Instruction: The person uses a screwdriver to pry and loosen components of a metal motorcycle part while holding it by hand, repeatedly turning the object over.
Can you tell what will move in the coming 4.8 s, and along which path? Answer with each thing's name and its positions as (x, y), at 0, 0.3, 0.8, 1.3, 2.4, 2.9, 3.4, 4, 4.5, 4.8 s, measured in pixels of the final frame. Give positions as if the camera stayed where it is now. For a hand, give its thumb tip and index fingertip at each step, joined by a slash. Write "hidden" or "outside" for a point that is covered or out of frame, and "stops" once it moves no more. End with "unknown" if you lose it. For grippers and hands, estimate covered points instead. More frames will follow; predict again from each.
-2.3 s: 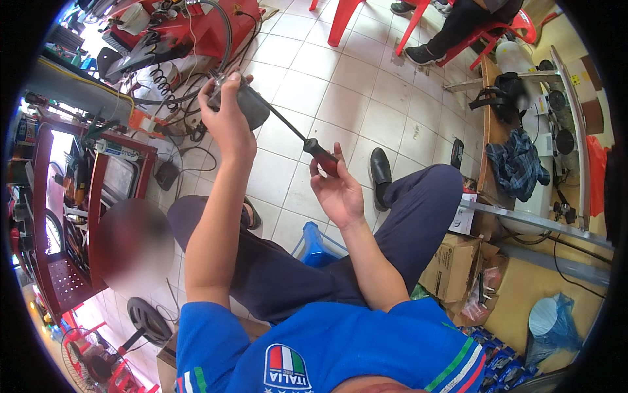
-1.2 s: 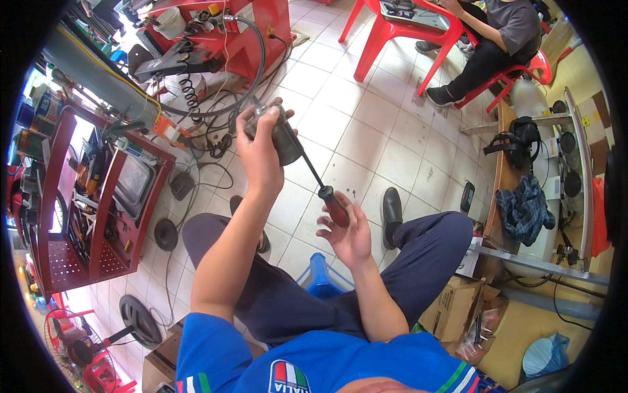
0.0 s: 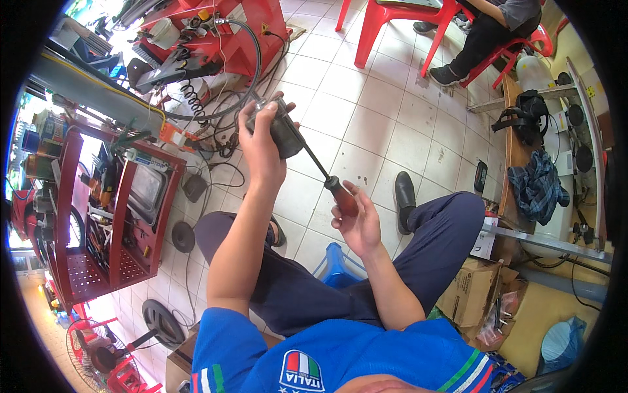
metal starter motor: (282, 131) (280, 129) (282, 132) (273, 128) (272, 126) (279, 128) (273, 129) (274, 128) (277, 128) (270, 126)
left hand: (268, 105)/(264, 98) (267, 103)/(261, 95) (268, 106)/(264, 99) (257, 103)/(256, 96) (254, 104)/(254, 93) (262, 105)/(263, 94) (253, 106)/(262, 95) (251, 106)/(268, 94) (255, 106)/(272, 95) (249, 105)/(267, 94)
right hand: (360, 190)/(346, 181) (355, 194)/(343, 182) (364, 191)/(346, 180) (357, 191)/(349, 176) (367, 188)/(351, 176) (368, 195)/(348, 181) (361, 189)/(346, 178) (365, 194)/(346, 180) (353, 202)/(347, 182) (348, 202)/(346, 182)

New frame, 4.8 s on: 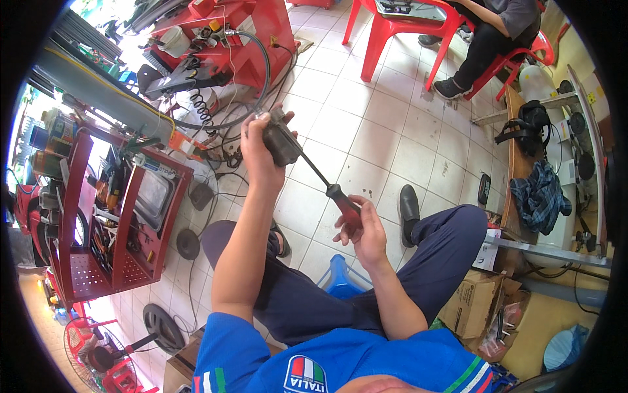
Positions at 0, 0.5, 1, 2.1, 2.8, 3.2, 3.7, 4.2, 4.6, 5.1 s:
red and black screwdriver: (329, 186) (330, 188) (328, 200) (340, 197) (341, 195) (334, 185) (340, 179) (343, 181) (343, 175) (347, 181)
left hand: (259, 118)/(276, 108) (261, 119)/(278, 108) (265, 119)/(281, 109) (236, 116)/(276, 98) (249, 119)/(289, 103) (242, 118)/(275, 99) (241, 117)/(274, 99) (245, 120)/(279, 99) (245, 118)/(278, 99) (252, 121)/(285, 103)
right hand: (353, 214)/(351, 195) (357, 211)/(350, 197) (338, 227)/(342, 208) (349, 226)/(356, 208) (350, 223)/(356, 207) (351, 219)/(361, 202) (359, 216)/(373, 193) (375, 209)/(363, 197) (372, 209)/(384, 185) (384, 207)/(376, 192)

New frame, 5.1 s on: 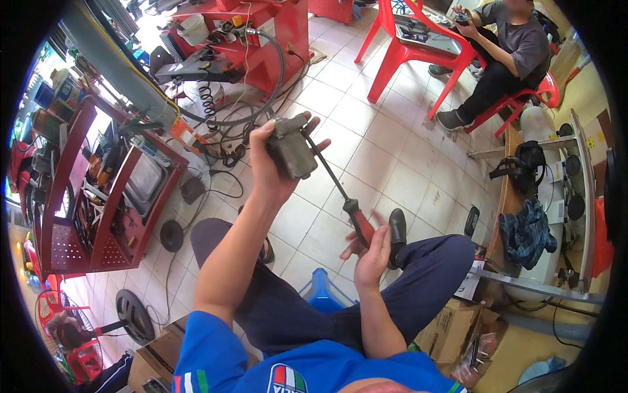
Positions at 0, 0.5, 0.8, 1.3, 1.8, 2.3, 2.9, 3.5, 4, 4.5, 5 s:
metal starter motor: (291, 146) (302, 149) (296, 152) (298, 149) (294, 145) (287, 142) (286, 144) (294, 162) (272, 235) (301, 218) (308, 208)
red and black screwdriver: (345, 197) (341, 197) (343, 196) (340, 198) (340, 198) (337, 194) (339, 192) (355, 211) (340, 269) (368, 245) (365, 234)
left hand: (265, 123)/(299, 111) (281, 127)/(304, 119) (278, 129)/(294, 126) (276, 126)/(301, 118) (269, 121)/(298, 112) (259, 120)/(291, 107) (260, 119)/(290, 108) (267, 138)/(297, 129) (243, 216)/(275, 202) (268, 204)/(298, 184) (282, 194)/(308, 183)
right hand: (378, 227)/(371, 212) (369, 224)/(361, 213) (373, 221)/(363, 210) (354, 231)/(361, 210) (370, 227)/(366, 211) (353, 233)/(374, 209) (352, 231)/(380, 209) (372, 251)/(399, 232) (361, 301)/(382, 275) (400, 268)/(411, 251) (392, 267)/(410, 250)

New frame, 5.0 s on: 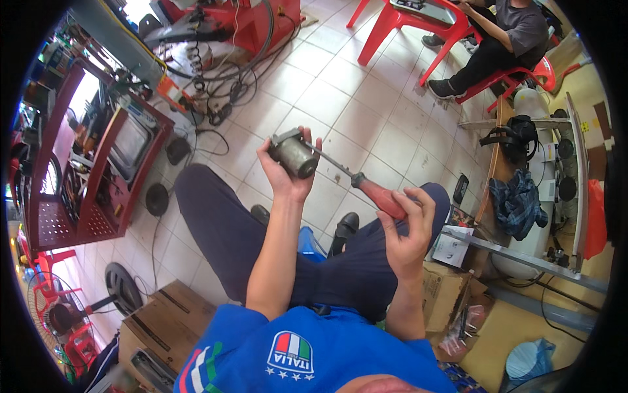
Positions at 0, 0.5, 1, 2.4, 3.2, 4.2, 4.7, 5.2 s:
red and black screwdriver: (351, 175) (343, 185) (342, 184) (354, 192) (354, 191) (348, 196) (356, 191) (352, 195)
left hand: (267, 139)/(293, 129) (271, 146)/(296, 136) (265, 145)/(289, 132) (266, 143)/(295, 129) (262, 144)/(292, 129) (257, 145)/(289, 127) stops
right hand: (380, 212)/(399, 193) (380, 229)/(389, 213) (382, 232)/(389, 211) (388, 243)/(401, 222) (385, 241)/(401, 221) (386, 242)/(396, 228) (393, 234)/(400, 220) (382, 237)/(390, 226)

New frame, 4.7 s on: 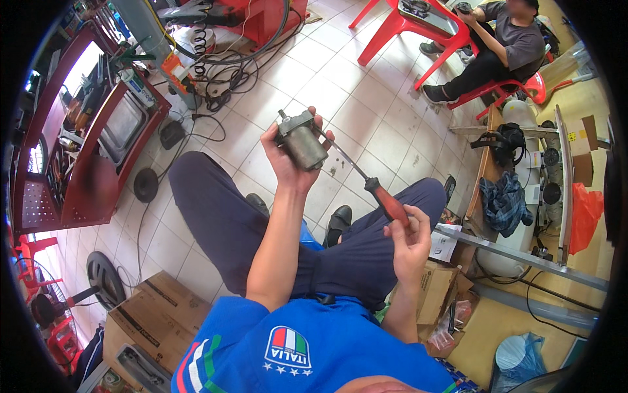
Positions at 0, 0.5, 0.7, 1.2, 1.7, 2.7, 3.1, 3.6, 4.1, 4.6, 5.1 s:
metal starter motor: (301, 140) (300, 141) (299, 141) (303, 140) (304, 139) (312, 141) (315, 142) (326, 142) (346, 147) (346, 155) (312, 133)
red and black screwdriver: (365, 177) (360, 181) (358, 181) (359, 184) (354, 197) (348, 195) (338, 201) (405, 187) (373, 162) (380, 160) (364, 193)
left hand: (270, 125)/(304, 109) (269, 125)/(301, 109) (269, 125)/(300, 108) (273, 124)/(305, 110) (265, 118)/(309, 112) (289, 116)/(308, 116) (286, 115)/(316, 117) (278, 118)/(333, 118) (312, 118)/(347, 128) (321, 123)/(356, 131) (289, 113)/(312, 115)
right hand: (400, 218)/(405, 206) (388, 221)/(395, 212) (382, 226)/(395, 211) (381, 225)/(388, 211) (370, 236)/(374, 217) (357, 235)/(366, 218) (343, 238)/(349, 226) (370, 183)/(368, 175) (341, 168)/(361, 147) (364, 164)/(354, 155) (359, 224)/(367, 203)

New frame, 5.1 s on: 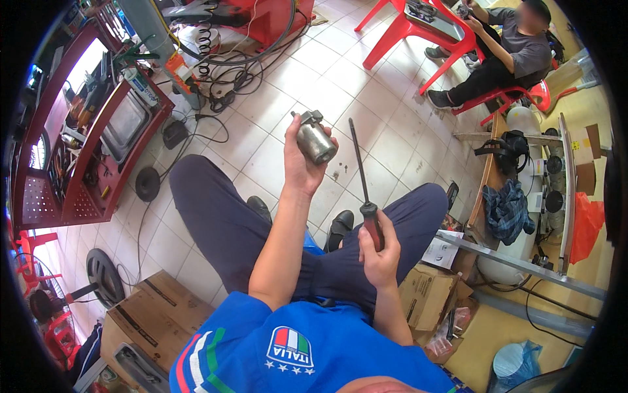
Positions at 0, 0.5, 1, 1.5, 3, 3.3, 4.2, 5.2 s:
metal starter motor: (315, 138) (315, 131) (316, 132) (303, 127) (288, 128) (289, 129) (286, 129) (292, 128)
red and black screwdriver: (366, 198) (359, 200) (364, 197) (361, 189) (349, 185) (344, 186) (348, 178) (351, 180)
left hand: (292, 117)/(316, 119) (327, 131)/(324, 115) (328, 130)/(326, 113) (319, 123)/(314, 111) (304, 123)/(298, 108) (304, 124)/(297, 108) (296, 123)/(292, 110) (303, 122)/(299, 113)
right hand: (360, 230)/(369, 209) (362, 232)/(373, 207) (367, 229)/(378, 204) (389, 227)/(393, 212) (390, 226)/(381, 213) (383, 219)/(373, 209) (383, 225)/(386, 208) (397, 219)/(372, 219)

